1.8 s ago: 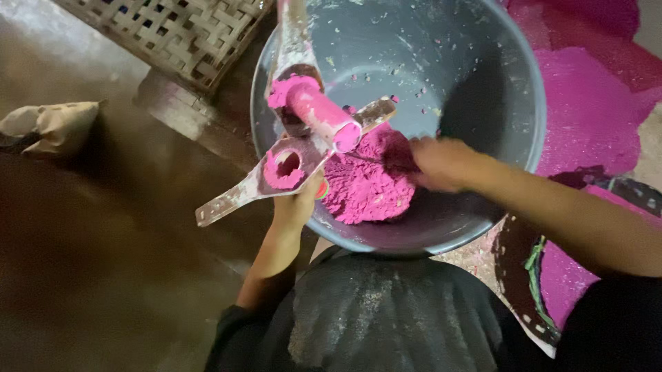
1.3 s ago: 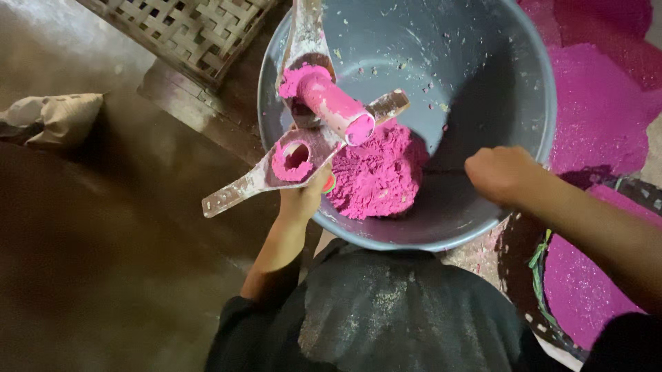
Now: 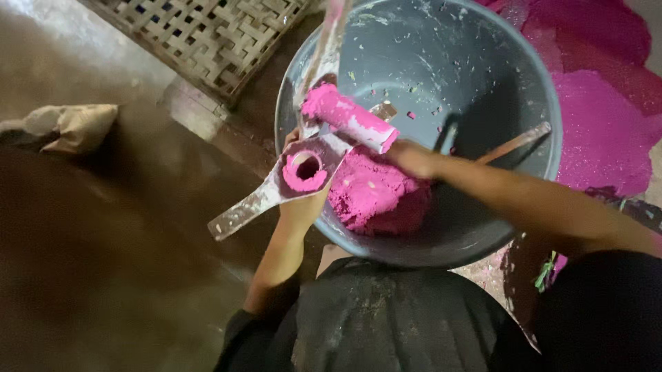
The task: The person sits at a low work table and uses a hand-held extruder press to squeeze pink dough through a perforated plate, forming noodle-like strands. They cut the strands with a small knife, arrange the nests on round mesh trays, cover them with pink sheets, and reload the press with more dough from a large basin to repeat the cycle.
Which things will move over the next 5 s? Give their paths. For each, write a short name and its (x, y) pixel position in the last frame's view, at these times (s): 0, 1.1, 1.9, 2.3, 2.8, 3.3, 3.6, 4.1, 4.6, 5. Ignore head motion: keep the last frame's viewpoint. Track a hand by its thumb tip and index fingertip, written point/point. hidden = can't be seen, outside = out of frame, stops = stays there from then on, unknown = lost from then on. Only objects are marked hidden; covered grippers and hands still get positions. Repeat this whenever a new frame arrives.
wooden hand-held extruder press: (313, 145) (310, 143) (313, 131) (314, 125) (356, 158) (340, 133) (360, 131) (339, 133) (330, 128) (362, 138)
flat wooden knife-like spatula: (486, 158) (487, 150) (439, 193) (412, 217) (467, 178) (453, 147) (457, 143) (456, 155) (461, 147) (432, 166)
left hand: (334, 164)/(325, 148) (334, 161)/(319, 142) (339, 149)/(319, 124) (336, 141)/(327, 125) (372, 180)/(364, 141) (354, 159)/(347, 134) (372, 156)/(367, 132) (352, 152)/(354, 126) (343, 150)/(337, 110) (375, 168)/(373, 121)
right hand: (377, 153)/(370, 147) (408, 167)/(400, 156) (398, 164)/(402, 160) (428, 242)/(399, 209) (476, 181)/(460, 179) (484, 159)/(477, 151) (486, 157)/(478, 149) (497, 169)/(479, 154) (497, 175)/(475, 146) (396, 176)/(404, 160)

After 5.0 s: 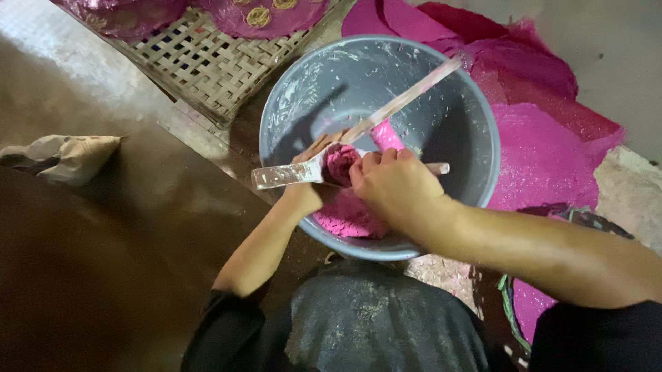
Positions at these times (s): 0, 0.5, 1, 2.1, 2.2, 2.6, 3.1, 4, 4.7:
wooden hand-held extruder press: (337, 151) (302, 122) (308, 122) (335, 146) (325, 135) (337, 150) (328, 152) (314, 121) (432, 211)
flat wooden knife-like spatula: (393, 167) (366, 201) (373, 191) (408, 146) (416, 131) (413, 148) (412, 152) (379, 180) hidden
left hand: (350, 179)/(346, 135) (311, 136)/(289, 99) (318, 135)/(293, 91) (341, 184)/(344, 166) (326, 170)/(326, 155) (347, 176)/(345, 147) (338, 177)/(342, 151) (326, 143)/(309, 108) (394, 248)/(411, 214)
right hand: (363, 175)/(370, 163) (362, 201)/(353, 171) (373, 189)/(361, 167) (417, 160)/(408, 152) (421, 150)/(412, 143) (407, 166)/(402, 160) (396, 173)/(388, 160) (373, 173)/(365, 149) (534, 174)/(541, 109)

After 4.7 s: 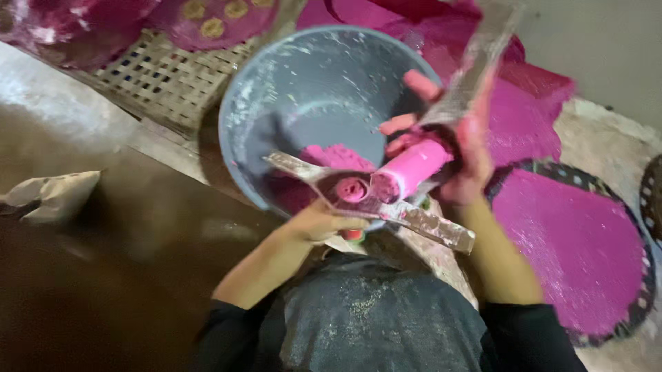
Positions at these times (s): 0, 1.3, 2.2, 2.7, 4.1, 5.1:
wooden hand-held extruder press: (398, 181) (600, 296) (549, 247) (544, 243) (548, 208) (543, 194)
left hand: (372, 225)/(384, 190) (520, 206)/(570, 193) (487, 146)/(500, 162) unknown
right hand: (474, 123)/(477, 66) outside/(576, 332) (601, 286)/(556, 307) (601, 273)/(565, 289) (586, 237)/(555, 265) (587, 219)/(557, 234)

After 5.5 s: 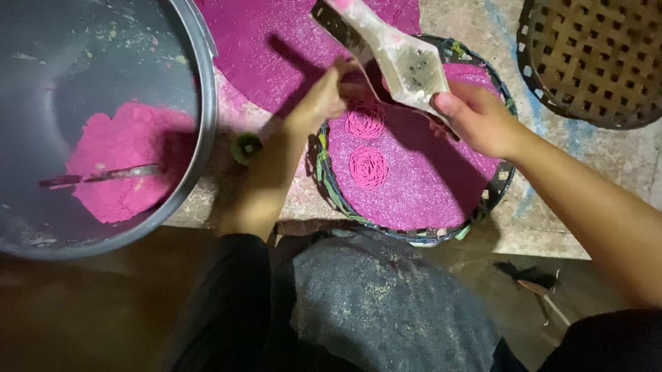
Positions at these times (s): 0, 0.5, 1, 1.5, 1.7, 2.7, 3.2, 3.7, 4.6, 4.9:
wooden hand-held extruder press: (405, 72) (423, 174) (439, 186) (442, 182) (456, 163) (449, 166) (442, 138) (448, 130) (467, 98) (442, 84)
left hand: (339, 65)/(357, 70) (311, 93)/(375, 79) (349, 91)/(374, 112) (350, 89)/(374, 107) (364, 73)/(390, 89) (354, 66)/(409, 81) (358, 45)/(380, 75) (363, 39)/(384, 68) (375, 50)/(391, 49) outside/(376, 15)
right hand: (444, 98)/(431, 107) (475, 186)/(439, 211) (480, 204)/(464, 233) (484, 200)/(469, 229) (496, 183)/(481, 204) (498, 172)/(465, 201) (480, 156)/(471, 183) (486, 144)/(480, 173) (499, 125)/(478, 148) (477, 101)/(467, 128)

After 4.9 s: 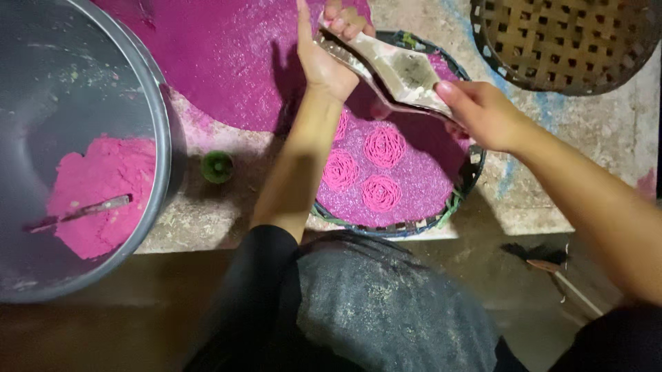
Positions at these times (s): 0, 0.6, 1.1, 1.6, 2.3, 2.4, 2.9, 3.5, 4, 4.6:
wooden hand-held extruder press: (403, 76) (391, 63) (407, 58) (422, 37) (219, 287) (168, 305) (75, 230) (13, 192) (18, 193) outside
flat wooden knife-like spatula: (80, 213) (80, 213) (80, 213) (80, 213) (80, 213) (80, 213) (98, 197) (116, 181) (116, 186) (117, 195)
left hand: outside/(326, 19) outside/(315, 18) outside (357, 31)/(362, 31) (191, 364)/(228, 327) outside/(195, 344) (127, 279)/(136, 254) (59, 193)/(34, 189) (62, 191)/(23, 185) (10, 187)/outside
right hand: (440, 88)/(438, 116) (426, 78)/(428, 98) (444, 70)/(447, 94) (450, 57)/(449, 78) (296, 279)/(280, 201) (240, 301)/(245, 243) (151, 158)/(135, 145) (189, 177)/(165, 152) (129, 169)/(120, 164) (195, 162)/(191, 157)

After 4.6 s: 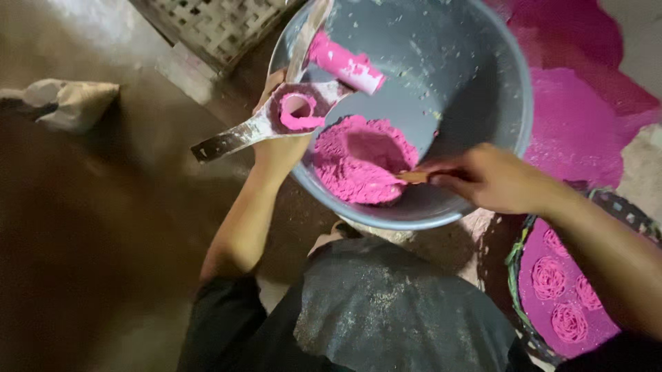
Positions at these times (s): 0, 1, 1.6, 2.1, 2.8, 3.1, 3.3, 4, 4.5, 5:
wooden hand-held extruder press: (300, 91) (368, 122) (362, 109) (374, 118) (346, 83) (341, 78) (331, 81) (340, 107) (342, 115) (319, 100)
flat wooden knife-like spatula: (419, 177) (440, 153) (430, 116) (411, 141) (394, 170) (396, 144) (404, 147) (443, 112) (452, 121) (434, 126)
left hand: (320, 106)/(308, 84) (369, 150)/(370, 108) (376, 133)/(340, 83) (358, 115)/(360, 82) (352, 92)/(328, 52) (338, 97)/(326, 58) (327, 87)/(310, 46) (353, 145)/(355, 113) (348, 149)/(347, 110) (346, 124)/(339, 85)
right hand: (440, 186)/(423, 176) (415, 159)/(406, 140) (414, 155)/(423, 157) (404, 149)/(406, 145) (407, 185)/(396, 151) (401, 151)/(393, 122) (414, 156)/(400, 140) (476, 131)/(443, 116) (432, 146)/(422, 136) (437, 143)/(419, 121)

